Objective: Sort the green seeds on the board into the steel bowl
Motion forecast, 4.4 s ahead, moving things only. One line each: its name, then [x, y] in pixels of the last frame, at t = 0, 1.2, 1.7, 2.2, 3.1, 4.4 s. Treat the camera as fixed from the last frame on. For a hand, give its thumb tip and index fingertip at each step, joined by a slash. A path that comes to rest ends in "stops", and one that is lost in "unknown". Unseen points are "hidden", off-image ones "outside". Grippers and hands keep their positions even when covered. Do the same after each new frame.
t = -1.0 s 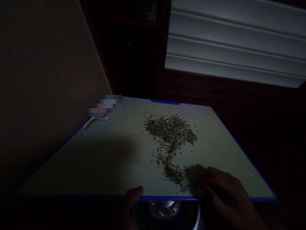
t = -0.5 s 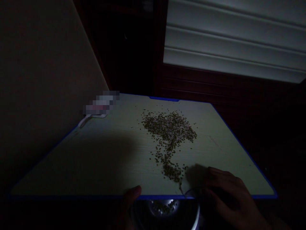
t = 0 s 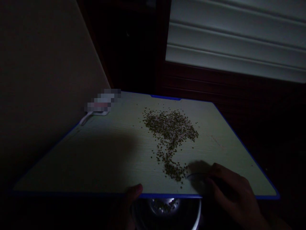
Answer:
small metal spoon: [199, 175] [194, 187] [193, 192] [192, 192] outside hidden
steel bowl: [166, 210] hidden hidden [166, 213] hidden outside
right hand: [210, 184]/[205, 177] [209, 191]/[202, 184] [209, 195]/[203, 186] [207, 196]/[199, 189] outside [188, 227]/[171, 226]

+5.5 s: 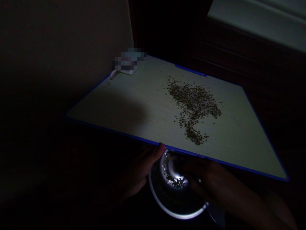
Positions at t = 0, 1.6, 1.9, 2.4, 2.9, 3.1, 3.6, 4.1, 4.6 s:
small metal spoon: [207, 204] hidden hidden hidden [250, 139] [251, 139] hidden hidden hidden
right hand: [192, 179]/[182, 177] [181, 186]/[178, 192] [178, 185]/[171, 189] [180, 195]/[180, 199] [235, 118]/[234, 119] [241, 118]/[240, 119] [220, 172]/[207, 166] [201, 180]/[191, 186] [196, 176]/[188, 180]

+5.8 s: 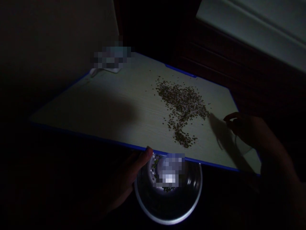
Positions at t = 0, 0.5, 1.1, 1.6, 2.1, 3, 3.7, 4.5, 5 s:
small metal spoon: [237, 144] hidden hidden hidden hidden hidden [244, 154] hidden hidden
steel bowl: [168, 185] [168, 186] [168, 186] [168, 188] [169, 187] [169, 188] [169, 187] [163, 196] [162, 198]
right hand: [229, 125]/[226, 124] [189, 177]/[173, 172] [185, 176]/[173, 175] [185, 181]/[175, 178] [197, 182]/[191, 181] [200, 183]/[192, 175] [232, 127]/[228, 126] [189, 176]/[178, 171] [185, 172]/[177, 171]

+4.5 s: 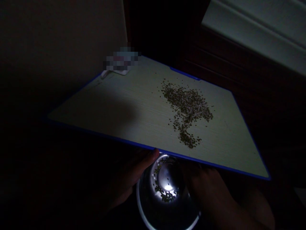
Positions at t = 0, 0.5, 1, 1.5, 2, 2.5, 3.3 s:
small metal spoon: hidden hidden hidden hidden [249, 152] [248, 145] [231, 145]
steel bowl: [170, 193] [169, 195] [170, 195] [170, 196] [171, 192] [168, 178] [170, 171]
left hand: [155, 151]/[161, 144] [156, 152]/[161, 143] [157, 154]/[160, 142] [157, 155]/[162, 144] [156, 153]/[159, 145] [152, 141]/[155, 140] [155, 142]/[157, 136]
right hand: [193, 176]/[182, 171] [189, 172]/[181, 171] [185, 170]/[180, 169] [191, 174]/[183, 169] [239, 136]/[239, 137] [232, 128]/[234, 128] [235, 112]/[231, 132]

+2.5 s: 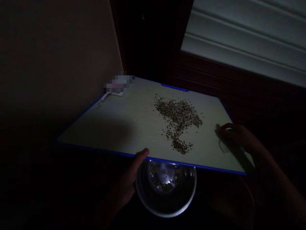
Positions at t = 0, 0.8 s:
small metal spoon: [238, 144] [219, 146]
steel bowl: [166, 184] [167, 177]
right hand: [221, 130]/[224, 130] [215, 117]/[218, 134]

